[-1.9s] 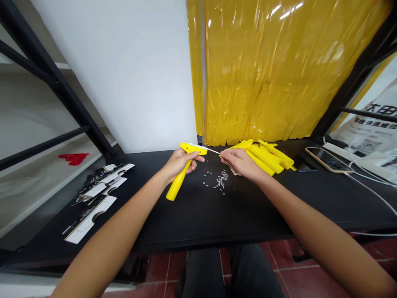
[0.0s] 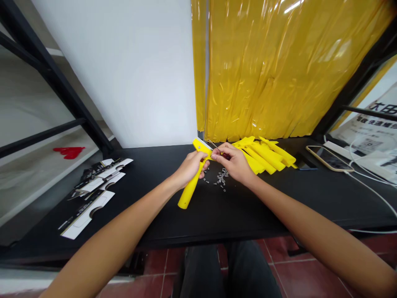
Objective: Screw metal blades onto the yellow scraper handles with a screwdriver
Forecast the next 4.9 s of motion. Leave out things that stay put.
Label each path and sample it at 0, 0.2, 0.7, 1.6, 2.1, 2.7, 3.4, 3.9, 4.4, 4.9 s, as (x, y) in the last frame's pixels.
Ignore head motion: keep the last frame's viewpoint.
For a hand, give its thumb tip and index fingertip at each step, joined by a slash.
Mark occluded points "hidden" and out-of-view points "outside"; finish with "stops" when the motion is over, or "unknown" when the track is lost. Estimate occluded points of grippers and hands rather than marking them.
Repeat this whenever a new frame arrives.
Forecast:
yellow scraper: (195, 175) (195, 176) (195, 175) (206, 155) (185, 168) (195, 171) (208, 173) (207, 179) stops
small screwdriver: (218, 149) (219, 150) (219, 154) (222, 152) (223, 161) (225, 163) (228, 146) (221, 151) stops
left hand: (209, 156)/(209, 158) (209, 156)/(209, 159) (208, 159)/(208, 160) (208, 162)/(216, 162) (197, 149)/(197, 150) (206, 158)/(205, 158) (220, 157)/(217, 158) (220, 161)/(218, 162) (221, 164)/(218, 165) (220, 165)/(218, 162)
right hand: (213, 156)/(213, 157) (212, 157)/(213, 158) (211, 158)/(214, 159) (213, 157)/(220, 160) (220, 171)/(221, 171) (225, 171)/(224, 172) (220, 153)/(218, 153) (218, 156)/(217, 158) (217, 159)/(217, 161) (215, 158)/(216, 153)

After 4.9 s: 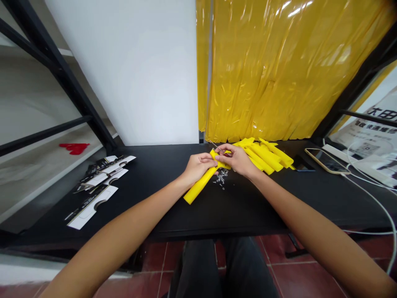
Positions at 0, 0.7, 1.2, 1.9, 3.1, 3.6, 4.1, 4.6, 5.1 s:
yellow scraper: (205, 176) (197, 168) (197, 169) (193, 164) (194, 160) stops
left hand: (219, 163)/(217, 161) (207, 154)/(205, 153) (208, 156)/(205, 155) (203, 150)/(201, 149) (200, 147)/(200, 143) (202, 148)/(201, 144) (202, 148)/(201, 144) (200, 148)/(201, 140) (201, 148)/(202, 140)
right hand: (215, 157)/(216, 152) (224, 152)/(218, 151) (223, 153)/(217, 152) (223, 148)/(222, 148) (221, 150)/(221, 154) (222, 148)/(223, 152) (221, 149)/(221, 150) (220, 151)/(220, 153) (223, 148)/(222, 153)

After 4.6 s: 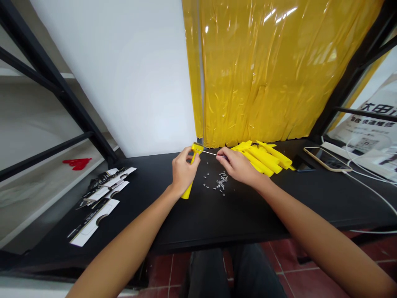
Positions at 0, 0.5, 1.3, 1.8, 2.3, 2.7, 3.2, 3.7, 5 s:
yellow scraper: (192, 170) (191, 170) (192, 172) (191, 170) (168, 172) (155, 174) stops
small screwdriver: (219, 156) (219, 154) (219, 156) (219, 159) (256, 141) (258, 145) (225, 151) (234, 157) (220, 158)
yellow scraper: hidden hidden hidden hidden (270, 155) (269, 154) (217, 162) (187, 175) (194, 184)
metal scraper blade: hidden hidden hidden hidden hidden hidden hidden (231, 166) (214, 168)
right hand: (217, 158)/(218, 159) (220, 154)/(220, 159) (218, 159)/(218, 160) (217, 156)/(223, 166) (250, 146)/(253, 146) (252, 151)/(258, 152) (216, 155)/(219, 163) (230, 161)/(236, 165) (213, 166)/(215, 168)

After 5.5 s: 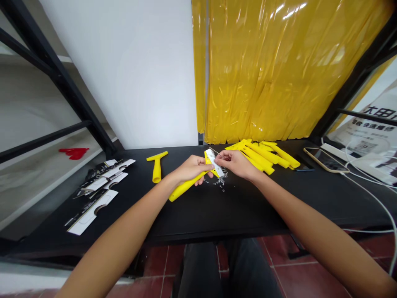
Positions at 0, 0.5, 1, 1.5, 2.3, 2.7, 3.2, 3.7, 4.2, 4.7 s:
small screwdriver: (220, 155) (219, 157) (237, 153) (251, 148) (270, 145) (270, 143) (228, 142) (225, 151) (230, 145) (221, 157)
yellow scraper: (194, 179) (192, 180) (186, 175) (188, 176) stops
metal scraper blade: (215, 163) (214, 164) (202, 157) (205, 160) (205, 162) (207, 161) (209, 159) (211, 161) (211, 161) (207, 156)
yellow clamp plate: hidden hidden hidden hidden hidden (263, 143) (218, 150) (221, 159) (219, 153) (212, 155)
left hand: (216, 167)/(213, 171) (216, 168)/(210, 173) (205, 158)/(201, 163) (206, 162)/(202, 168) (207, 164)/(202, 169) (207, 164)/(203, 168) (211, 162)/(207, 165) (213, 166)/(209, 168) (213, 164)/(210, 167) (210, 161)/(206, 163)
right hand: (214, 161)/(217, 163) (212, 163)/(216, 165) (231, 158)/(235, 160) (240, 150)/(247, 141) (273, 148)/(265, 144) (262, 146)/(263, 140) (220, 149)/(221, 147) (221, 158)/(220, 153) (223, 152)/(227, 150) (214, 161)/(220, 167)

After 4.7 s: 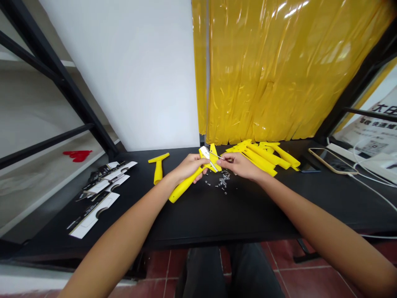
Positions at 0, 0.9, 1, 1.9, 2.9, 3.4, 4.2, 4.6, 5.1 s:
small screwdriver: (223, 159) (224, 163) (224, 164) (227, 152) (232, 150) (224, 157) stops
yellow scraper: (192, 177) (194, 178) (194, 179) (207, 165) (192, 181) stops
metal scraper blade: (209, 158) (213, 157) (213, 158) (222, 157) (212, 156) (214, 157) stops
yellow clamp plate: (215, 157) (212, 163) (212, 163) (217, 159) (206, 160) (212, 160) stops
left hand: (212, 163)/(209, 166) (217, 164)/(213, 169) (217, 164)/(212, 169) (215, 169)/(218, 151) (212, 160)/(210, 165) (217, 163)/(214, 165) stops
right hand: (217, 163)/(223, 169) (214, 167)/(218, 171) (214, 166)/(217, 171) (219, 158)/(222, 161) (224, 156)/(223, 158) (217, 162)/(217, 165) (218, 165)/(218, 169) stops

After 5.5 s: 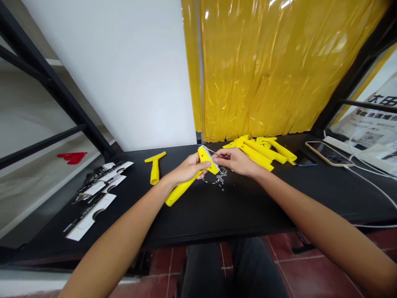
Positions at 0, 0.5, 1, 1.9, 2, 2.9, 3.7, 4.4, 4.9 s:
small screwdriver: (221, 156) (221, 157) (225, 150) (224, 169) (224, 170) (224, 169) (221, 159) (220, 153) (219, 154)
metal scraper blade: (211, 157) (211, 159) (205, 153) (204, 155) (203, 154) (204, 153) (208, 154) (211, 156) (212, 157)
yellow clamp plate: (208, 161) (208, 162) (202, 156) (201, 158) (200, 156) (201, 155) (206, 158) (208, 160) (210, 161)
left hand: (213, 164)/(209, 162) (213, 165)/(209, 163) (208, 158)/(206, 159) (204, 159)/(202, 160) (204, 158)/(202, 159) (205, 158)/(202, 156) (213, 161)/(210, 161) (215, 163)/(212, 161) (213, 165)/(213, 165)
right hand: (212, 161)/(211, 163) (214, 163)/(214, 165) (217, 156)/(216, 157) (226, 175)/(226, 176) (226, 175)/(225, 177) (226, 176)/(226, 177) (217, 164)/(210, 166) (212, 168)/(211, 157) (213, 164)/(216, 166)

